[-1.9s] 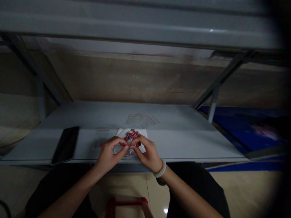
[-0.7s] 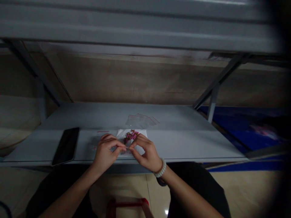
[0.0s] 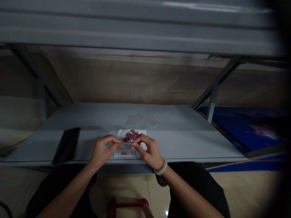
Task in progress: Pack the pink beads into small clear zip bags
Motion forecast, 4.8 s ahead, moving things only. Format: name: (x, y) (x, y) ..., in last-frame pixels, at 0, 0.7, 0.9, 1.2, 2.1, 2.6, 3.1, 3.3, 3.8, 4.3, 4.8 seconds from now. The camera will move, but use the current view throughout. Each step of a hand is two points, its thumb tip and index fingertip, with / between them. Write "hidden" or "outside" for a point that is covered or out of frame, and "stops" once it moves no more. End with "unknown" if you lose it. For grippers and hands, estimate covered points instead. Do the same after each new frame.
small clear zip bag: (126, 149) (102, 139) stops
small clear zip bag: hidden hidden hidden (150, 124) (146, 123) (127, 135) (134, 141) (134, 140) (129, 144) (132, 143) (133, 148)
left hand: (122, 143)/(121, 145) (101, 128)/(101, 129) (100, 127)/(100, 127) (101, 131)/(101, 130) (112, 130)/(112, 126) (124, 136)/(127, 135) (131, 144)/(132, 141) (130, 146)/(130, 142) (121, 137)/(120, 140) (116, 135)/(116, 133) (131, 152)/(129, 153)
right hand: (133, 143)/(134, 146) (126, 154)/(121, 146) (149, 128)/(146, 125) (158, 127)/(154, 124) (157, 129)/(149, 123) (139, 142)/(135, 132) (141, 136)/(142, 139) (143, 134)/(144, 139) (139, 139)/(139, 144) (137, 145)/(137, 146) (128, 153)/(132, 155)

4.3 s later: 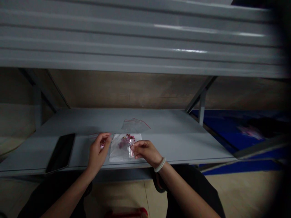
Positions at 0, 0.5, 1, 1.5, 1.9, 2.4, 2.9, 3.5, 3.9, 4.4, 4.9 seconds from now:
small clear zip bag: (126, 147) (127, 151) (126, 158) (125, 156) (123, 155) (118, 151) stops
left hand: (111, 139)/(112, 137) (126, 155)/(124, 156) (122, 162)/(120, 165) (125, 162)/(126, 144) (125, 161)/(127, 147) (124, 154)/(122, 142) stops
right hand: (131, 148)/(131, 150) (122, 157)/(126, 158) (126, 157)/(128, 159) (127, 153)/(129, 155) (130, 153)/(130, 155) (140, 139)/(139, 140) (134, 144)/(133, 144) (130, 144)/(129, 145) (131, 142)/(129, 141) (132, 144)/(130, 144) (134, 139)/(132, 140)

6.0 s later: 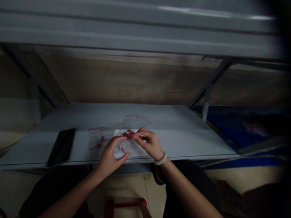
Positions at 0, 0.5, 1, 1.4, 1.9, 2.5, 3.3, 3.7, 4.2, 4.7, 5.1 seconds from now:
small clear zip bag: (122, 148) (122, 149) (123, 149) (123, 149) (123, 150) (122, 149) (114, 141) (115, 142) (115, 141) (117, 143) (123, 144)
left hand: (127, 151)/(126, 139) (127, 152)/(127, 140) (128, 152)/(128, 140) (127, 153)/(127, 141) (127, 154)/(127, 142) (127, 153)/(127, 141) (119, 142)/(115, 132) (120, 144)/(117, 133) (120, 142)/(115, 132) (120, 146)/(120, 135) (123, 146)/(127, 144)
right hand: (133, 137)/(131, 137) (132, 139)/(130, 139) (130, 142)/(129, 142) (134, 137)/(132, 137) (135, 138)/(133, 138) (136, 138)/(134, 138) (126, 140)/(124, 139) (120, 143)/(123, 145) (125, 134)/(124, 133) (119, 148)/(119, 144) (130, 137)/(130, 136)

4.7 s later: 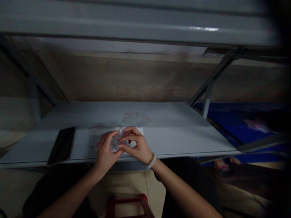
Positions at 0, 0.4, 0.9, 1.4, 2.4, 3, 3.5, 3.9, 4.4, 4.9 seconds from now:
small clear zip bag: (117, 141) (123, 142) (124, 141) (124, 140) (120, 146) (120, 145) (120, 147) (119, 146) (98, 136) (97, 134)
left hand: (120, 144)/(120, 133) (123, 144)/(127, 141) (126, 145)/(128, 142) (125, 145)/(127, 142) (121, 144)/(120, 142) (120, 142)/(118, 138) (118, 140)/(117, 142) (112, 139)/(112, 140) (94, 125)/(94, 122) (92, 126)/(96, 122)
right hand: (119, 146)/(119, 141) (130, 134)/(130, 134) (132, 133)/(133, 134) (134, 131)/(135, 134) (127, 145)/(125, 148) (128, 145)/(128, 148) (127, 146)/(127, 149) (128, 145)/(127, 148) (114, 155)/(114, 134) (143, 125)/(139, 122)

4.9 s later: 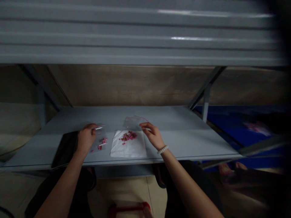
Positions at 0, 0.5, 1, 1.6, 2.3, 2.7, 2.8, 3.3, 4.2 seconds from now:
small clear zip bag: (135, 124) (135, 125) (119, 132) (127, 138) (126, 144) (127, 145) (126, 150) (124, 154) (125, 149)
left hand: (94, 130)/(98, 127) (99, 130)/(104, 129) (122, 139)/(123, 133) (120, 141)/(121, 136) (123, 144)/(121, 143) (124, 148)/(123, 154) (123, 151)/(123, 155) (122, 155)/(119, 161) (128, 156)/(128, 138)
right hand: (143, 129)/(139, 126) (146, 135)/(139, 129) (128, 148)/(122, 138) (134, 137)/(134, 140) (126, 146)/(129, 148) (124, 149)/(127, 151) (125, 149)/(127, 151) (126, 152)/(127, 157) (129, 149)/(131, 150)

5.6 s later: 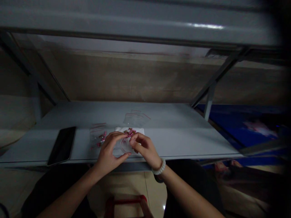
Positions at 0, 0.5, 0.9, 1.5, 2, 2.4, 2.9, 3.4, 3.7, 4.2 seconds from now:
small clear zip bag: (126, 146) (125, 145) (117, 139) stops
left hand: (128, 151)/(127, 137) (123, 146)/(125, 135) (120, 142)/(120, 131) (121, 143)/(121, 132) (121, 144)/(121, 133) (121, 144)/(121, 134) (121, 143)/(121, 133) stops
right hand: (129, 142)/(130, 144) (135, 141)/(133, 143) (127, 142)/(124, 141) (129, 135)/(128, 136) (127, 140)/(125, 139) (126, 141)/(124, 140) (125, 134)/(123, 135) (122, 137)/(120, 136) (123, 129)/(122, 129) (123, 136)/(122, 136)

